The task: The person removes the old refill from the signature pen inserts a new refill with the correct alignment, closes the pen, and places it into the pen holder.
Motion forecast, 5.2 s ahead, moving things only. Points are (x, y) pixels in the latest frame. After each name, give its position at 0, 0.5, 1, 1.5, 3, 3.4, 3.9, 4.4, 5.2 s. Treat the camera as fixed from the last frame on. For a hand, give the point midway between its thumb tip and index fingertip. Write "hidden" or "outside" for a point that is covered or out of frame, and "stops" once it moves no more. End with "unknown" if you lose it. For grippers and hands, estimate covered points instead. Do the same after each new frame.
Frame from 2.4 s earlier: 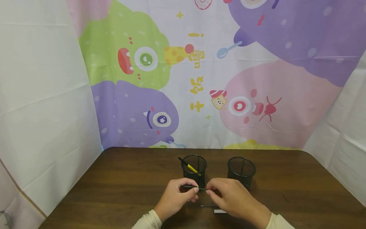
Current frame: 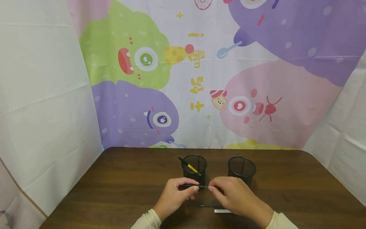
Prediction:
white pen barrel: (223, 211) (223, 211) (223, 211) (223, 211) (223, 211) (222, 211) (221, 211) (220, 205) (218, 196)
right hand: (207, 185) (206, 187) (204, 187) (207, 187) (222, 207) (223, 208) (223, 207) (220, 202) (219, 195)

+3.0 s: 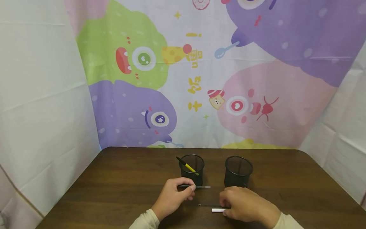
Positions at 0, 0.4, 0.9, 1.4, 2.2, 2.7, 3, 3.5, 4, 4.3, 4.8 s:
white pen barrel: (220, 210) (219, 210) (219, 210) (217, 204) (215, 195) (215, 191) (215, 188) stops
right hand: (220, 206) (221, 207) (221, 206) (218, 201) (216, 194) (214, 188) (214, 186) (214, 182) (213, 183) stops

